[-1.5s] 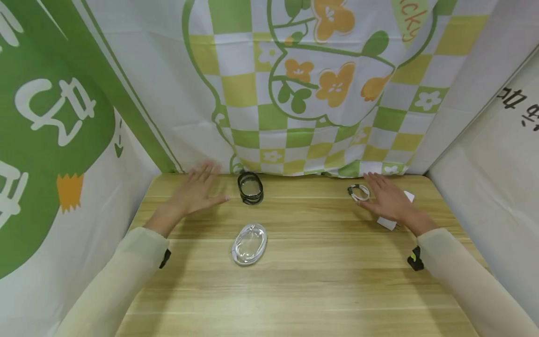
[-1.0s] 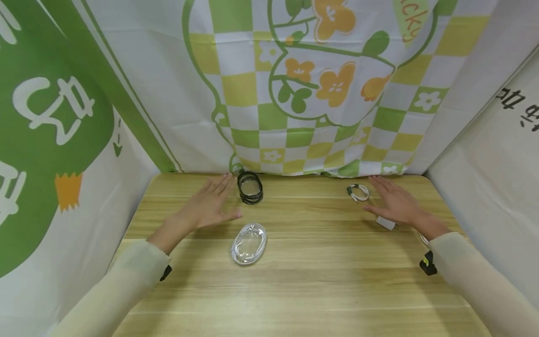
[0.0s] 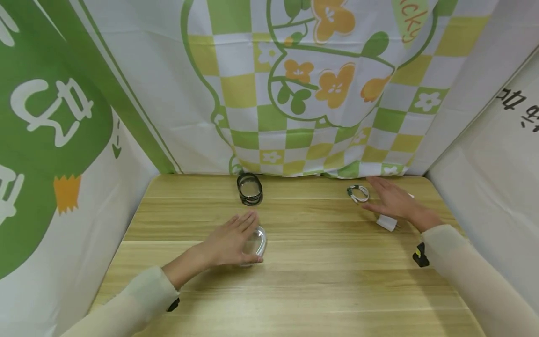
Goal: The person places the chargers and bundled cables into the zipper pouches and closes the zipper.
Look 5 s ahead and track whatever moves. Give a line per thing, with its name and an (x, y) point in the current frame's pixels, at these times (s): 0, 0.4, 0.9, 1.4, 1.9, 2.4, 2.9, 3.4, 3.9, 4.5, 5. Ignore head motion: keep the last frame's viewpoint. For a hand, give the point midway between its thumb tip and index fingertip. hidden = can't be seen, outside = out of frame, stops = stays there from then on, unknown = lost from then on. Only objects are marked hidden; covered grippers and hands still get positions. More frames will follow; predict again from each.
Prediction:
clear zipper pouch with white trim: (253, 244) (253, 244) (257, 242) (262, 236) (265, 232) (266, 227) (266, 227) (265, 227) (267, 225) stops
coiled white cable with green ties: (358, 194) (358, 194) (358, 194) (358, 194) (357, 194) (356, 193) (355, 193) (355, 193) (353, 195) (352, 192) (347, 190)
left hand: (253, 236) (254, 240) (253, 236) (258, 228) (262, 220) (264, 212) (261, 208) (261, 213) stops
right hand: (355, 190) (352, 190) (348, 192) (346, 192) (344, 191) (344, 191) (343, 192) (343, 192) (343, 193) (340, 192) (335, 189)

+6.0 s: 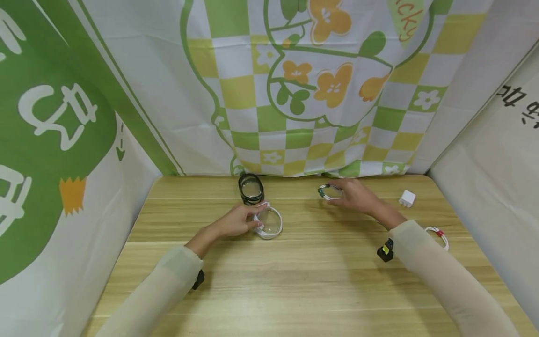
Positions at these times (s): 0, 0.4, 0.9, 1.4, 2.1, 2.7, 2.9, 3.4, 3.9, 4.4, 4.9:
coiled white cable with green ties: (329, 192) (327, 195) (321, 197) (312, 201) (303, 207) (295, 212) (294, 214) (288, 218) (282, 220) (278, 221) (278, 221)
right hand: (319, 191) (316, 194) (312, 196) (303, 201) (294, 207) (286, 212) (284, 214) (279, 217) (274, 220) stops

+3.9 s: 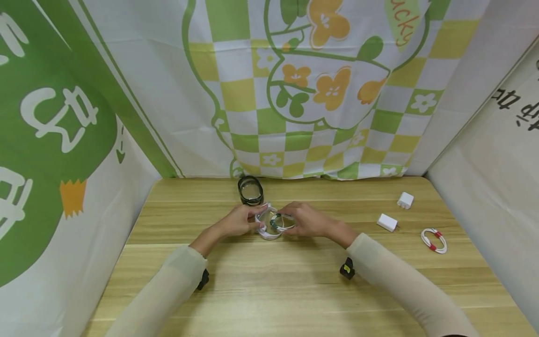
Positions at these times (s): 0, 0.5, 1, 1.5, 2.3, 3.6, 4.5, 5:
coiled white cable with green ties: (282, 222) (278, 223) (278, 222) (275, 223) stops

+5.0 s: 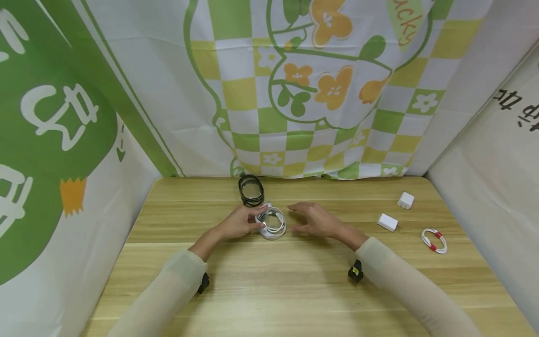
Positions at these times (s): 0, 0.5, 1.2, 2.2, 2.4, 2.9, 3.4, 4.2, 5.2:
right hand: (282, 217) (290, 214) (300, 212) (318, 207) (322, 206) (330, 206) (340, 206) (356, 210) (366, 217)

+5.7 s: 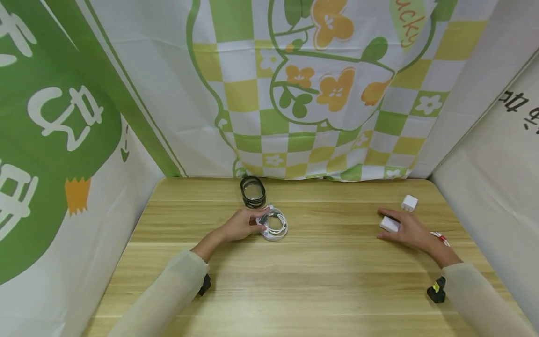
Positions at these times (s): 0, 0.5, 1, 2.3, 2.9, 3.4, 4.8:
oblong white charger: (390, 225) (390, 224) (391, 224) (383, 220) (373, 220) (366, 219) (346, 218)
right hand: (368, 221) (369, 221) (371, 220) (363, 217) (354, 217) (347, 217) (329, 217)

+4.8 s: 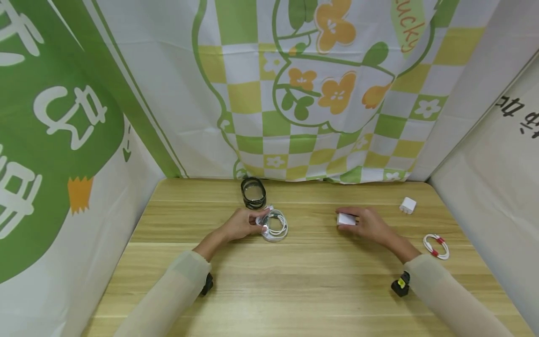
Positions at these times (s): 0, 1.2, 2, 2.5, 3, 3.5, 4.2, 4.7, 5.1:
oblong white charger: (346, 219) (332, 219) (319, 220) (313, 220) (304, 222) (296, 221) (287, 219) (282, 218) (278, 218)
right hand: (329, 218) (315, 217) (302, 220) (296, 219) (287, 220) (281, 219) (271, 218) (268, 216) (266, 217)

